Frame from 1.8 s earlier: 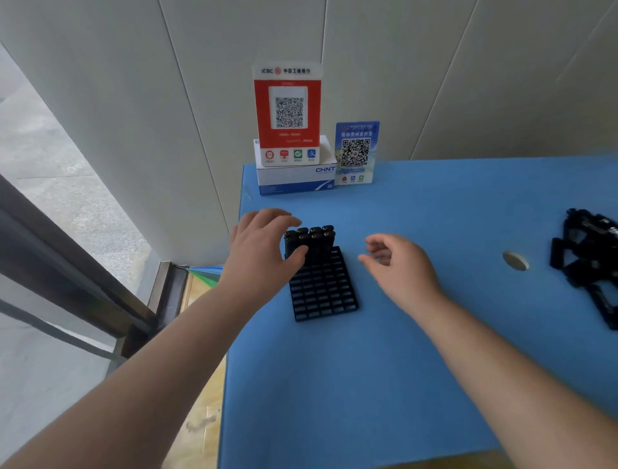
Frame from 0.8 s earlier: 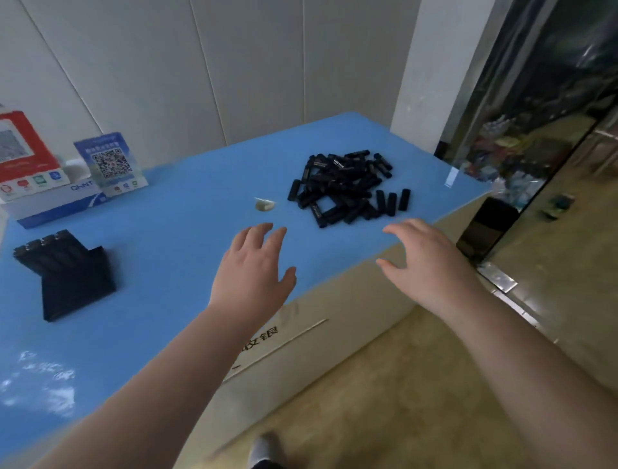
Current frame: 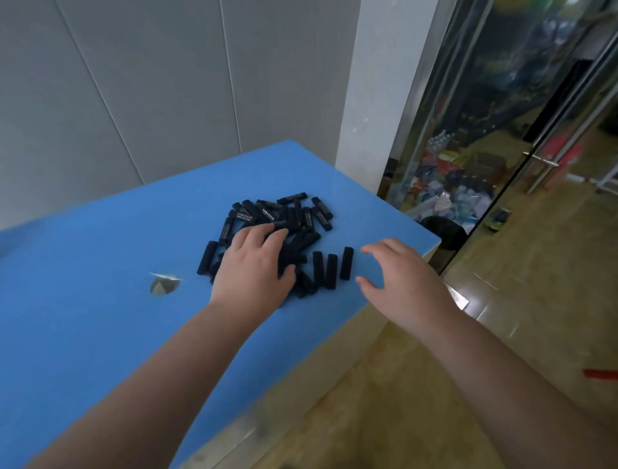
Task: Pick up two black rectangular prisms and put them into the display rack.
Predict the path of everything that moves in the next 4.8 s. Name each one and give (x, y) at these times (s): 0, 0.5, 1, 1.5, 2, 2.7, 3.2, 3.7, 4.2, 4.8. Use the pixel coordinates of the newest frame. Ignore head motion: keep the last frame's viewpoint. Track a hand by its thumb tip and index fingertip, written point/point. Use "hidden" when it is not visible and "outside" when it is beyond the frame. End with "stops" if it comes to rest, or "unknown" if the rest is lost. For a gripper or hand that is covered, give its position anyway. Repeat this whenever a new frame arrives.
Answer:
black rectangular prism: (323, 208) (323, 208) (319, 202) (332, 198) (337, 192) (321, 191) (239, 245) outside outside outside
black rectangular prism: hidden hidden hidden hidden (304, 205) (292, 193) (183, 267) outside outside outside
left hand: (289, 266)/(277, 229) (287, 231)/(277, 208) (287, 210)/(275, 194) (302, 207)/(296, 206) (304, 210)/(301, 210) (300, 193)/(299, 193) (186, 268)/(188, 259) outside outside outside
right hand: (357, 272)/(361, 244) (348, 228)/(348, 215) (320, 205)/(322, 205) (334, 202)/(334, 199) (339, 197)/(339, 194) (322, 195)/(322, 194) (237, 248)/(236, 245) outside outside outside

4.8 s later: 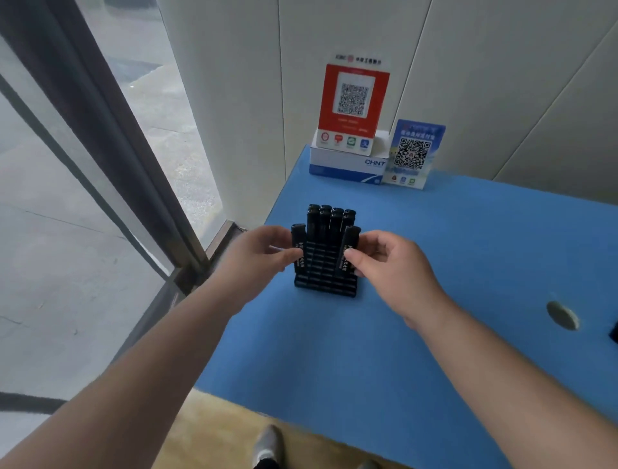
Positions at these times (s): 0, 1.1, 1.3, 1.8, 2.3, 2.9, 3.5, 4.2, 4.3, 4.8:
black rectangular prism: (349, 249) (341, 229) (340, 229) (327, 227) stops
black rectangular prism: (298, 248) (312, 226) stops
left hand: (301, 247)/(298, 245) (306, 230)/(308, 228) (305, 233)/(305, 231) (304, 233)/(303, 233) (302, 234)/(301, 235) (334, 256)/(337, 245) (598, 466)/(598, 389) outside outside outside
right hand: (346, 251)/(347, 245) (340, 234)/(339, 225) (337, 234)/(340, 227) (328, 232)/(328, 230) (326, 234)/(325, 236) (384, 275)/(392, 266) outside outside outside outside

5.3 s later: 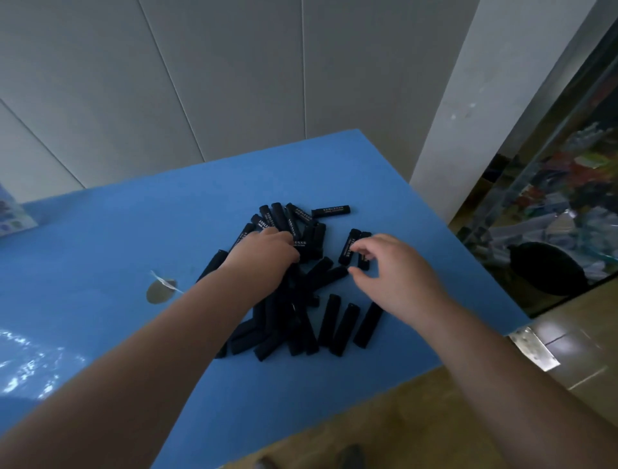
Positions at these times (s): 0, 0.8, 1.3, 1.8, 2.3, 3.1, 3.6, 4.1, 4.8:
black rectangular prism: (243, 237) (255, 235) (242, 240) (237, 240) (250, 244) (202, 278) (40, 375) outside outside
black rectangular prism: (300, 244) (300, 244) (292, 244) (293, 248) (297, 231) (250, 272) (81, 370) outside outside
left hand: (281, 261)/(299, 261) (252, 237)/(254, 229) (237, 248)/(247, 247) (242, 239)/(245, 238) (244, 232)/(258, 235) (208, 293)/(217, 284) (12, 420)/(28, 399) outside outside
right hand: (352, 265)/(351, 246) (315, 245)/(312, 230) (292, 244)/(294, 230) (292, 257)/(294, 242) (297, 233)/(298, 234) (242, 247)/(238, 247) (45, 354)/(48, 357) outside outside

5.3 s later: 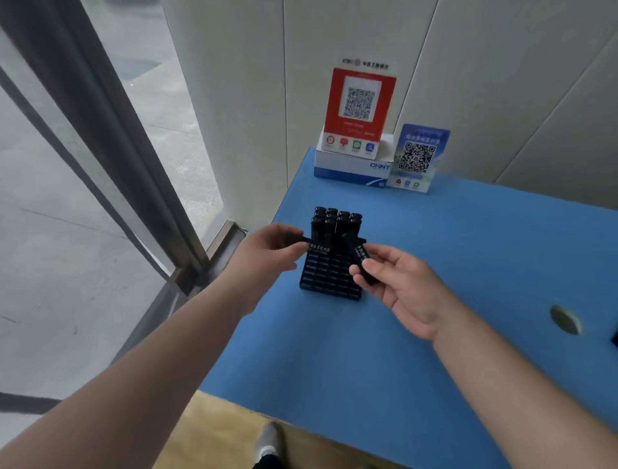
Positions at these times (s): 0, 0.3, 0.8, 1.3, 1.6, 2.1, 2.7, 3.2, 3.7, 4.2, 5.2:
black rectangular prism: (314, 246) (315, 234) (338, 223) (336, 229) (337, 233) stops
black rectangular prism: (361, 257) (361, 248) (367, 243) (363, 238) (357, 236) stops
left hand: (303, 244)/(304, 237) (311, 224)/(310, 214) (340, 221)/(347, 214) (341, 228)/(342, 224) (337, 234)/(336, 229) (330, 235)/(334, 216) (401, 281)/(407, 241) outside outside outside outside
right hand: (366, 264)/(361, 253) (354, 253)/(353, 246) (365, 242)/(365, 239) (359, 239)/(362, 232) (354, 240)/(354, 230) (358, 243)/(364, 231) (482, 314)/(501, 294) outside outside outside outside

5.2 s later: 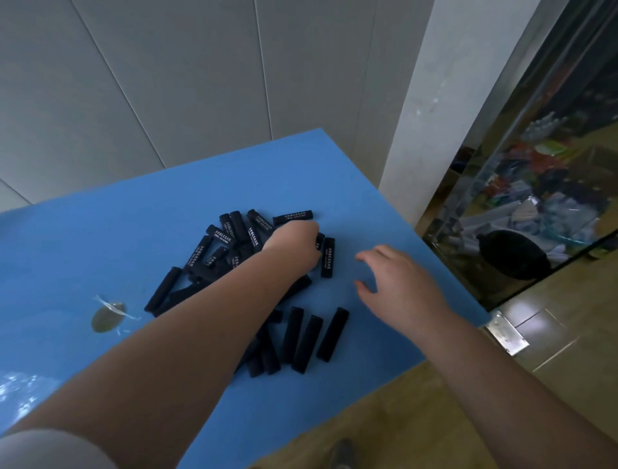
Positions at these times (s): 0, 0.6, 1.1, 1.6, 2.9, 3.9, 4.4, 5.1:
black rectangular prism: (319, 245) (285, 232) (254, 245) (129, 315) outside outside outside outside
black rectangular prism: (328, 257) (328, 257) (309, 244) (192, 282) outside outside outside outside
left hand: (314, 248)/(311, 240) (292, 233)/(290, 230) (259, 249)/(260, 240) (135, 324)/(135, 308) outside outside outside outside
right hand: (356, 275)/(357, 250) (320, 256)/(348, 266) (304, 247)/(311, 251) (183, 286)/(182, 287) outside outside outside outside

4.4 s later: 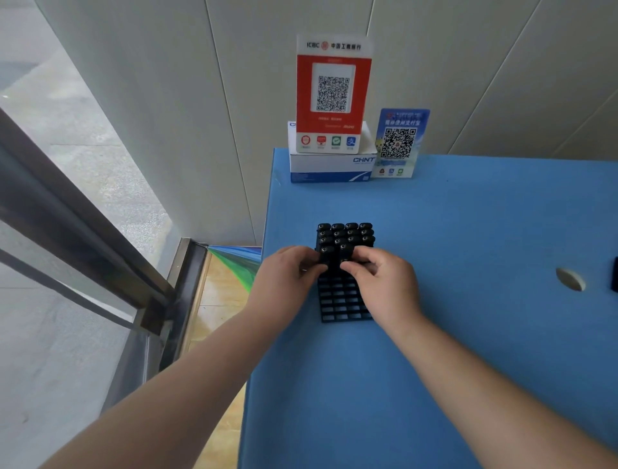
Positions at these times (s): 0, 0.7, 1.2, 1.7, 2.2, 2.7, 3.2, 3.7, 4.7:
left hand: (323, 265)/(318, 260) (323, 266)/(316, 266) (384, 304)/(380, 293) outside/(617, 365) outside outside outside outside outside
right hand: (344, 263)/(343, 255) (344, 265)/(343, 263) (440, 303)/(442, 283) outside outside outside outside outside outside

